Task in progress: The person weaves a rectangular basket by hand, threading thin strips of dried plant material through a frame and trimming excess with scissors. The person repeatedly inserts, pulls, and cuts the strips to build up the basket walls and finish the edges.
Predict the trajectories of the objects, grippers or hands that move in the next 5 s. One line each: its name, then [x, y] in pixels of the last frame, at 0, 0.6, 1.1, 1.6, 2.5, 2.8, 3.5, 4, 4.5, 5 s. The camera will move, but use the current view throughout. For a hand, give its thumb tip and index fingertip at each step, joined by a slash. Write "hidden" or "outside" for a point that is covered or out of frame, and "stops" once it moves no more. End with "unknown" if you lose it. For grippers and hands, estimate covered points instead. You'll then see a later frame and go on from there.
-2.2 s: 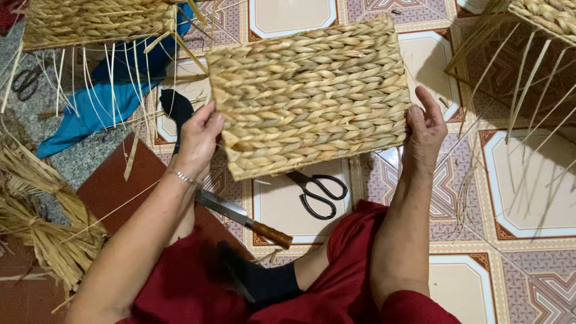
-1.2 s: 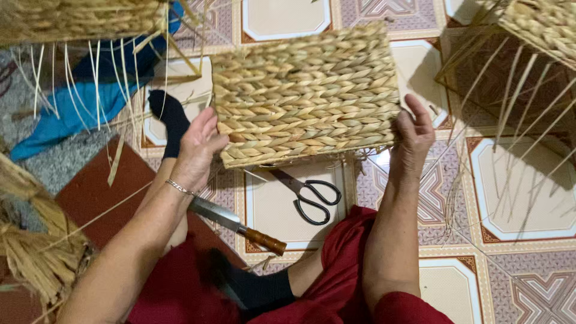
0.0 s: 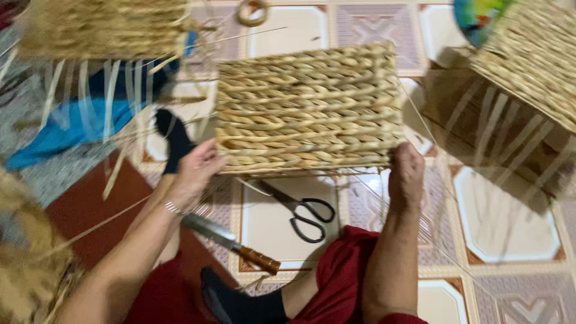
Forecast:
woven rectangular basket frame: [308, 110] [552, 33] outside outside hidden hidden hidden hidden hidden [484, 83]
woven basket frame with loose strips: [104, 27] [104, 27] [104, 27] [104, 27] [113, 28] [117, 33] [214, 57] [228, 64] [241, 52] [258, 98]
large black-handled scissors: [297, 209] [297, 209] [297, 209] [297, 209] [285, 199] [292, 208] [295, 217] stops
left hand: [227, 161]/[225, 140] [207, 160]/[210, 153] [211, 180]/[212, 173] [223, 187]/[226, 187] [200, 63]/[189, 65] [201, 64]/[196, 56] [318, 108]/[318, 113] [158, 51]/[131, 48] [142, 52]/[143, 53] [167, 118]/[166, 114]
right hand: [406, 144]/[392, 154] outside outside outside [291, 202]/[291, 197] [302, 197]/[304, 194] [337, 166]/[333, 164] [332, 100]/[325, 100] [343, 95]/[346, 92] [375, 110]/[383, 91]

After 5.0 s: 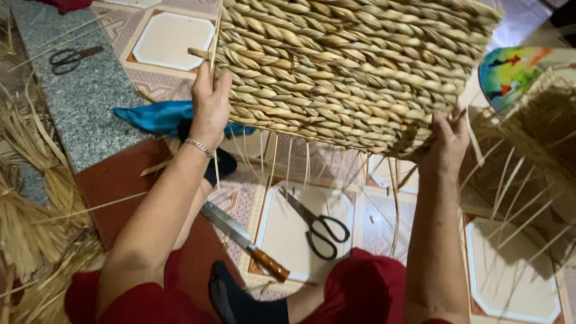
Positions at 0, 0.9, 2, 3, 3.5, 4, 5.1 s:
woven basket frame with loose strips: [349, 70] [334, 99] [338, 109] [334, 120] [335, 119] [333, 118] [331, 109]
large black-handled scissors: [314, 223] [314, 223] [309, 257] [349, 224] [343, 221] [337, 218] [355, 235]
left hand: [231, 72]/[229, 68] [237, 124]/[239, 119] [246, 132]/[249, 138] [316, 160]/[319, 150] [321, 156]/[318, 154] [318, 152]/[315, 153] [281, 163]/[283, 158]
right hand: [437, 115]/[449, 98] [322, 260]/[319, 254] [308, 275]/[315, 249] [382, 233]/[330, 222] [379, 228]/[323, 221] [355, 223]/[322, 218] [395, 256]/[336, 228]

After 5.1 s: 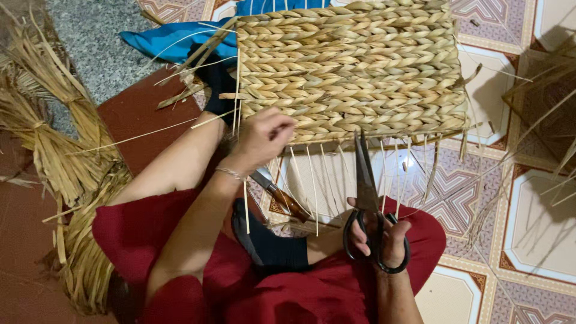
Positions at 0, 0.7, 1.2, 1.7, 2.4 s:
large black-handled scissors: [369, 205] [358, 203] [359, 209] [358, 206] [344, 171]
left hand: [295, 131]/[297, 125] [302, 113]/[300, 118] [299, 132]/[299, 125] [292, 121]/[292, 121] [266, 125]/[277, 119]
right hand: [410, 227]/[350, 199] [394, 214]/[341, 198] [395, 228]/[343, 203] [350, 221]/[357, 194] [356, 194]/[343, 161]

